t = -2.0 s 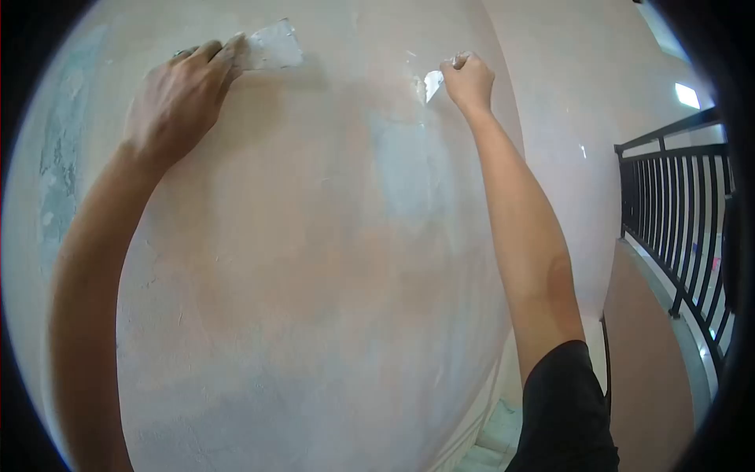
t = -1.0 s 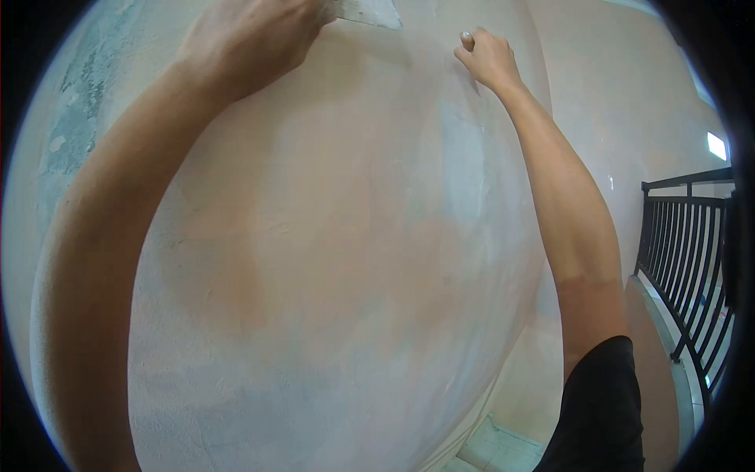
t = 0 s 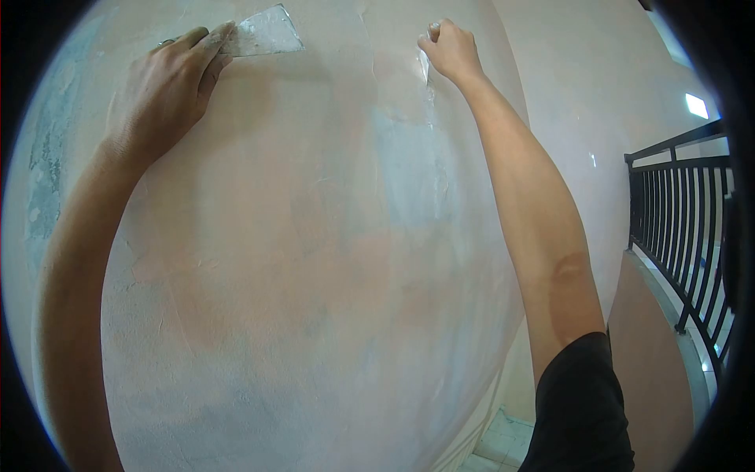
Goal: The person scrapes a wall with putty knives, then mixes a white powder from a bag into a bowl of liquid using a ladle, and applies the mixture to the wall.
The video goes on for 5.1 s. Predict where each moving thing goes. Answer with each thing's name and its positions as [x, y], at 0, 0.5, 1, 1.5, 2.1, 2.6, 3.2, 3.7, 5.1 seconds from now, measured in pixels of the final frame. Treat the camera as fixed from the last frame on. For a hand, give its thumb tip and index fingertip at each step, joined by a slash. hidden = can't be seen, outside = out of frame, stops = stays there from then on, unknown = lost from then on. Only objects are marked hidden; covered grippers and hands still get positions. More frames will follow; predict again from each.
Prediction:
wide metal putty knife: [252, 38] [251, 37] [252, 36] [251, 37] [344, 260] [378, 471] outside outside outside
metal putty knife with plaster-coated handle: [426, 55] [443, 56] [439, 45] [444, 46] [483, 255] [459, 421] outside outside outside
left hand: [218, 53]/[219, 32] [217, 56]/[214, 36] [216, 54]/[220, 30] [222, 52]/[221, 28] [320, 302]/[324, 291] outside outside outside outside
right hand: [422, 40]/[435, 36] [445, 39]/[459, 39] [444, 33]/[453, 37] [460, 37]/[462, 39] [519, 303]/[514, 288] [476, 457]/[476, 438] outside/[481, 465] outside outside

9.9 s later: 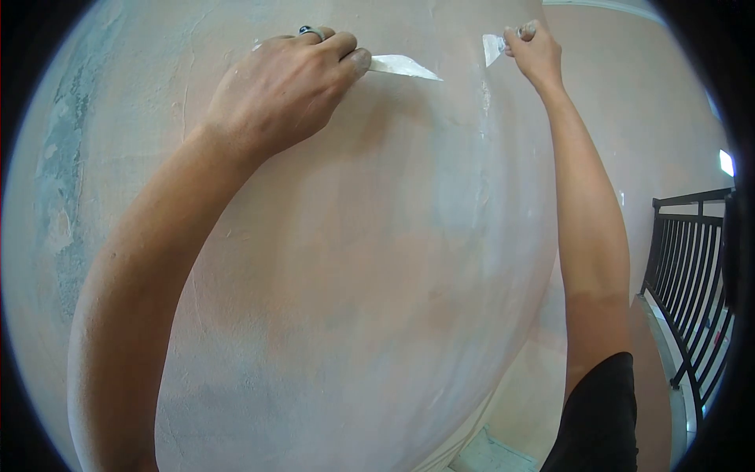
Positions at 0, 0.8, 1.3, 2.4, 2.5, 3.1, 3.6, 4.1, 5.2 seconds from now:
wide metal putty knife: [387, 64] [387, 66] [393, 66] outside outside outside outside hidden hidden
metal putty knife with plaster-coated handle: [499, 46] [499, 53] [555, 103] outside outside outside outside outside outside
left hand: [346, 71]/[359, 53] [337, 75]/[359, 54] [339, 75]/[369, 51] outside outside outside outside outside outside
right hand: [505, 29]/[517, 39] [514, 45]/[518, 50] [587, 127]/[587, 129] outside outside outside outside outside outside

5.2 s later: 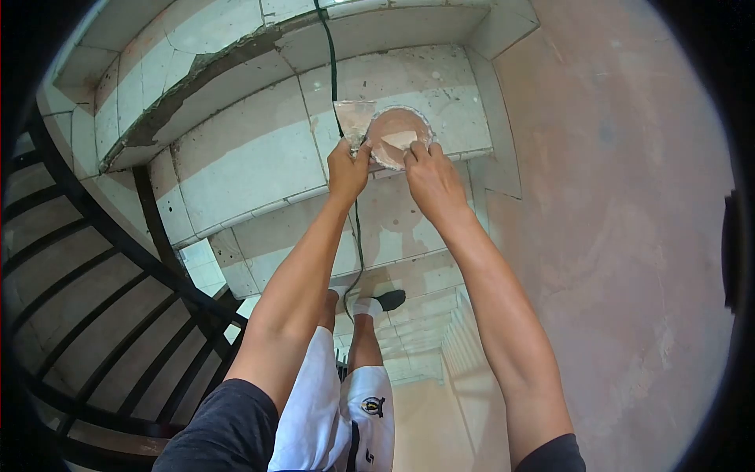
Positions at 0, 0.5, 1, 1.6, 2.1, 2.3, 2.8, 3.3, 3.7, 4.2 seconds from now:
wide metal putty knife: [354, 127] [373, 132] [375, 138] [374, 144] [365, 151] [367, 154] [364, 156] [350, 149] [366, 198] hidden
metal putty knife with plaster-coated handle: [407, 143] [412, 153] [419, 158] [412, 174] [412, 177] [423, 176] [402, 176] [402, 171] [466, 222] outside
left hand: [370, 142]/[364, 146] [381, 150]/[375, 151] [382, 157]/[378, 156] [383, 163]/[380, 164] [376, 168]/[376, 167] [377, 170]/[377, 168] [376, 175]/[375, 171] [366, 161]/[367, 166] [358, 214]/[357, 215] unknown
right hand: [415, 173]/[414, 167] [427, 178]/[420, 166] [427, 189]/[423, 168] [422, 196]/[419, 182] [423, 208]/[422, 194] [428, 208]/[431, 191] [407, 202]/[411, 188] [410, 201]/[404, 187] [470, 268]/[466, 244] unknown

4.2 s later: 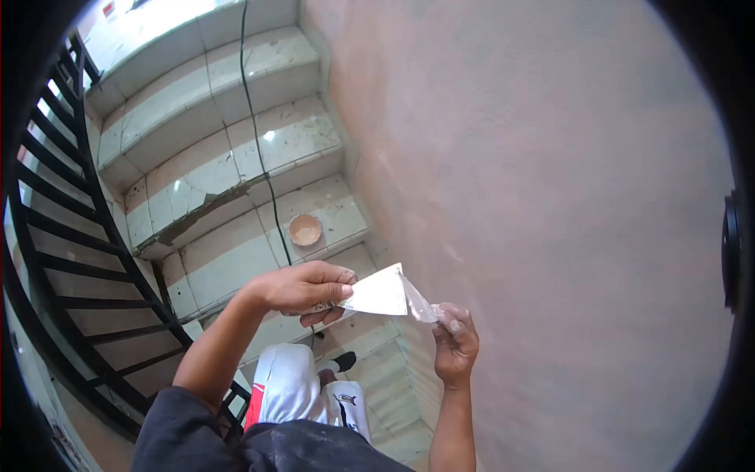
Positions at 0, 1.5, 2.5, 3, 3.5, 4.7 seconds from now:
wide metal putty knife: [369, 295] [410, 339] [427, 334] [470, 352] [502, 391] [512, 403]
metal putty knife with plaster-coated handle: [422, 308] [457, 367] [477, 379] [488, 424] [516, 443] [523, 436]
left hand: [352, 286]/[342, 304] [394, 329]/[380, 338] [405, 333]/[396, 341] [451, 356]/[445, 366] [482, 397]/[479, 403] [489, 406]/[501, 402]
right hand: [434, 324]/[435, 315] [461, 402]/[462, 382] [468, 409]/[478, 390] [506, 462]/[507, 450] outside [522, 470]/[521, 461]

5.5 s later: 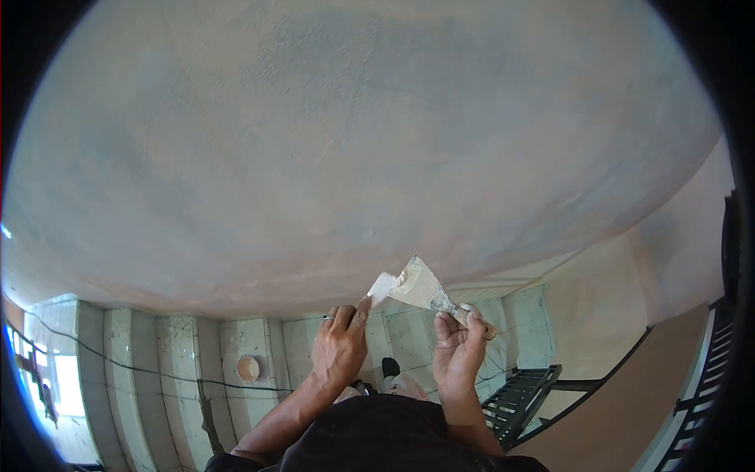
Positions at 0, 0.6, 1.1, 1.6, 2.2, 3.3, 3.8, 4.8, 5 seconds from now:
wide metal putty knife: [377, 293] [169, 242] outside hidden hidden hidden hidden hidden hidden
metal putty knife with plaster-coated handle: [433, 296] [442, 270] [631, 8] hidden hidden hidden hidden hidden hidden
left hand: [359, 325]/[366, 300] [156, 253]/[149, 252] [154, 38]/[155, 3] unknown
right hand: [476, 313]/[464, 307] [461, 335]/[467, 308] unknown

